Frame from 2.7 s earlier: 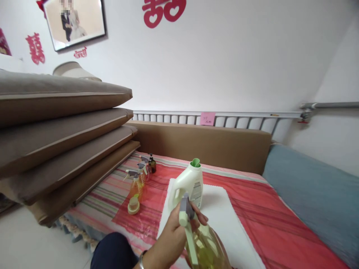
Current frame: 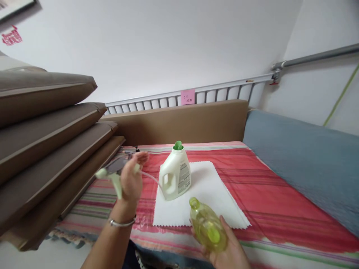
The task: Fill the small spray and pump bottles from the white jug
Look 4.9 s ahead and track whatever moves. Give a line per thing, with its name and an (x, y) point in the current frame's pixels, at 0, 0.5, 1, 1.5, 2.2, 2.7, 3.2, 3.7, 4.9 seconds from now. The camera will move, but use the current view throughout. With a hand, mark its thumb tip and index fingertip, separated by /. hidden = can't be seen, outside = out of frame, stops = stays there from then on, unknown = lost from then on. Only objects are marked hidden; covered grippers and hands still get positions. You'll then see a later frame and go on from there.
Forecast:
white jug with green spout: (176, 173) (177, 173) (178, 171) (179, 184) (184, 183) (184, 185) (182, 185) (183, 185) (173, 171)
yellow-green translucent spray bottle: (208, 226) (223, 222) (237, 217) (248, 173) (238, 162) (232, 156) (214, 151) (208, 154) hidden
grey and pale green trigger spray head with tube: (114, 171) (161, 176) (163, 175) (165, 175) (170, 176) (170, 177) (169, 179) (169, 180) (153, 174)
left hand: (138, 160)/(146, 156) (171, 172)/(166, 163) (171, 173)/(168, 162) (173, 179)/(176, 167) (177, 180)/(182, 168) (175, 180)/(180, 168) (174, 181)/(179, 169) (173, 182)/(178, 170) (164, 171)/(162, 163)

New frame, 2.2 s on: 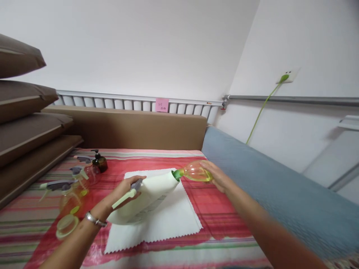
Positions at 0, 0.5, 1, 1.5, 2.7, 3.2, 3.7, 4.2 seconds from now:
white jug with green spout: (147, 196) (147, 197) (146, 198) (147, 197) (138, 182) stops
yellow-green translucent spray bottle: (197, 172) (193, 167) (179, 161) (174, 164) hidden hidden (157, 240) (147, 246)
grey and pale green trigger spray head with tube: (133, 189) (133, 190) (132, 191) (131, 194) (112, 187) (110, 192) (49, 212) (25, 234)
left hand: (140, 193)/(147, 179) (137, 193)/(145, 178) (137, 194)/(144, 179) (135, 196)/(143, 180) (127, 183)/(126, 172) (124, 187)/(122, 176) (81, 186)/(89, 175) (65, 197)/(81, 182)
right hand: (200, 162)/(198, 162) (190, 159)/(192, 153) (175, 168)/(174, 149) (172, 171)/(167, 150) unknown

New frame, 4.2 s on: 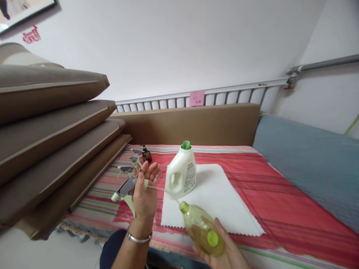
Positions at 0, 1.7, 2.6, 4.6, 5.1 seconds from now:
yellow-green translucent spray bottle: (202, 228) (162, 241) (146, 192) hidden (148, 191)
grey and pale green trigger spray head with tube: (126, 191) (152, 226) (143, 180) hidden (134, 183)
left hand: (142, 172)/(148, 164) (172, 217)/(170, 216) (155, 183)/(151, 178) unknown
right hand: (213, 217)/(198, 217) (168, 221)/(159, 231) (158, 215)/(160, 215) unknown

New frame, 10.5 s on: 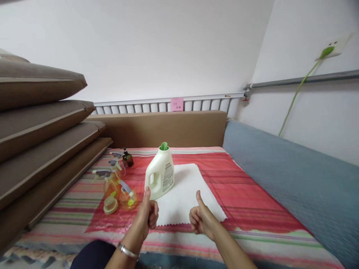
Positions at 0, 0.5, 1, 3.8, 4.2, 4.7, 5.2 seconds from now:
white jug with green spout: (160, 173) (160, 173) (160, 173) (167, 178) (207, 202) (204, 221) (204, 207)
yellow-green translucent spray bottle: (128, 199) (128, 199) (126, 201) hidden (151, 199) (157, 205) (156, 201)
grey and pale green trigger spray head with tube: (126, 188) (126, 188) (127, 190) hidden (130, 183) (143, 184) (143, 186)
left hand: (146, 188)/(155, 213) (124, 204)/(123, 203) (127, 195)/(126, 187) unknown
right hand: (198, 193)/(198, 220) (175, 206)/(177, 222) (128, 196)/(131, 193) (162, 174)/(166, 182) (205, 196)/(219, 209) (207, 213)/(213, 223) (190, 196)/(201, 202)

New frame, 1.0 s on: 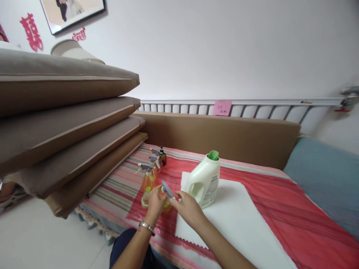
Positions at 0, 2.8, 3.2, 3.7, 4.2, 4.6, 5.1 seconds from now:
white jug with green spout: (204, 182) (216, 193) (288, 250) outside (281, 254) (284, 254) (288, 251)
yellow-green translucent spray bottle: (167, 203) hidden (198, 212) (200, 220) (199, 214) stops
grey and pale green trigger spray head with tube: (169, 191) hidden (176, 186) (185, 190) (184, 191) (186, 190) (188, 190)
right hand: (172, 199)/(173, 195) (213, 186)/(216, 198) (296, 245)/outside outside (263, 233)/(282, 248) (261, 230)/(283, 244) (264, 228)/(280, 237)

